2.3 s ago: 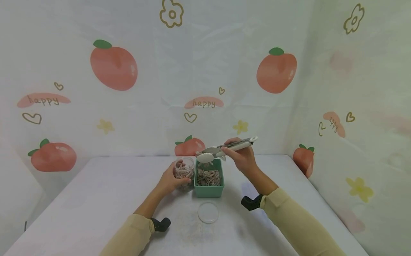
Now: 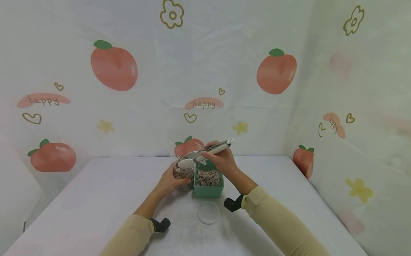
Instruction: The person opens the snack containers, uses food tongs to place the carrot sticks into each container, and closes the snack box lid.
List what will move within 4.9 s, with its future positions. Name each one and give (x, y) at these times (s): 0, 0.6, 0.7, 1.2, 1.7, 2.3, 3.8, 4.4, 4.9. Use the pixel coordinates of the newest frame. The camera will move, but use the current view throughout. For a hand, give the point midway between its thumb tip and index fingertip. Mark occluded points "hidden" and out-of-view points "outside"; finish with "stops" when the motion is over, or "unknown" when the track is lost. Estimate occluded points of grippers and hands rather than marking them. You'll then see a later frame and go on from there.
white and steel food tongs: (204, 152) (205, 152) (206, 151) (214, 147) (223, 149) (227, 160) (222, 167) stops
right hand: (201, 152) (202, 151) (203, 150) (210, 145) (220, 146) (225, 159) (219, 166) stops

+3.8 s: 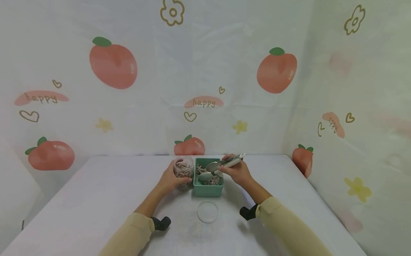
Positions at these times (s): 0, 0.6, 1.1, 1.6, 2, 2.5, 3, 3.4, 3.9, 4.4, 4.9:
white and steel food tongs: (222, 166) (219, 165) (221, 164) (224, 162) (226, 156) (225, 149) (218, 142) (207, 145) (205, 149) stops
bunch of brownish snack sticks: hidden (202, 170) (203, 169) (205, 168) (206, 163) (202, 156) (194, 150) (185, 154) (183, 160) (184, 165) hidden
right hand: (219, 165) (215, 164) (216, 163) (220, 160) (222, 155) (220, 147) (212, 141) (203, 144) (201, 147) stops

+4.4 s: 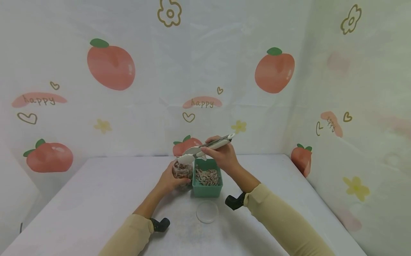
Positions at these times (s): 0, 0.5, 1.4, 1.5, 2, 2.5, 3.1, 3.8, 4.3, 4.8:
white and steel food tongs: (205, 147) (205, 149) (222, 146) (224, 147) (225, 154) (223, 162) (222, 165) (220, 162) (221, 161) (225, 156)
right hand: (201, 147) (201, 148) (217, 145) (219, 145) (223, 152) (219, 159) (217, 162) (216, 160) (218, 159) (223, 153)

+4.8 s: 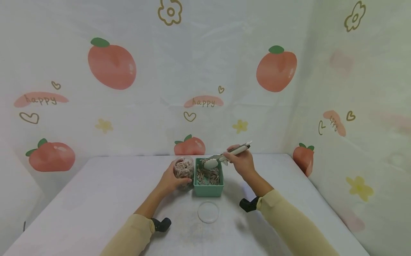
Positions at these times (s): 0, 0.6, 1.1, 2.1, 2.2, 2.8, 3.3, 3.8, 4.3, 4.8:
white and steel food tongs: (227, 155) (225, 145) (209, 146) (207, 148) (207, 148) (206, 152) (220, 147) (228, 154) (237, 155) (248, 156)
bunch of brownish snack sticks: (206, 163) (200, 151) (185, 155) (184, 164) hidden hidden hidden hidden hidden hidden
right hand: (224, 153) (222, 143) (206, 144) (204, 147) (204, 147) (202, 150) (215, 145) (225, 152) (237, 153) (248, 155)

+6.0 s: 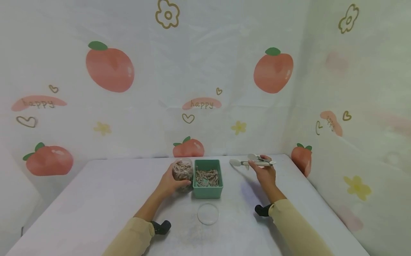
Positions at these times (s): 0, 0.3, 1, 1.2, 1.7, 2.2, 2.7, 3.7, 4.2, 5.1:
white and steel food tongs: (254, 161) (254, 165) (256, 172) (255, 174) (254, 174) (255, 178) stops
right hand: (254, 160) (259, 162) (265, 172) (265, 174) (263, 177) (262, 180) (263, 176) (232, 179) (217, 194) (204, 212)

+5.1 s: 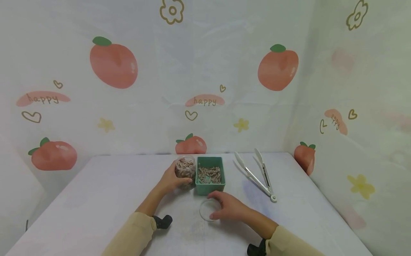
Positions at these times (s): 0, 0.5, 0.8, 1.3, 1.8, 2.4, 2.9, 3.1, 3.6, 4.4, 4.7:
clear round plastic lid: (210, 210) (209, 210) (211, 210) (217, 208) (219, 195) (213, 169) (205, 155) (199, 155) (188, 163) stops
right hand: (206, 209) (206, 215) (207, 214) (213, 211) (215, 199) (209, 172) (199, 159) (193, 160) (184, 164) (180, 166) (180, 167)

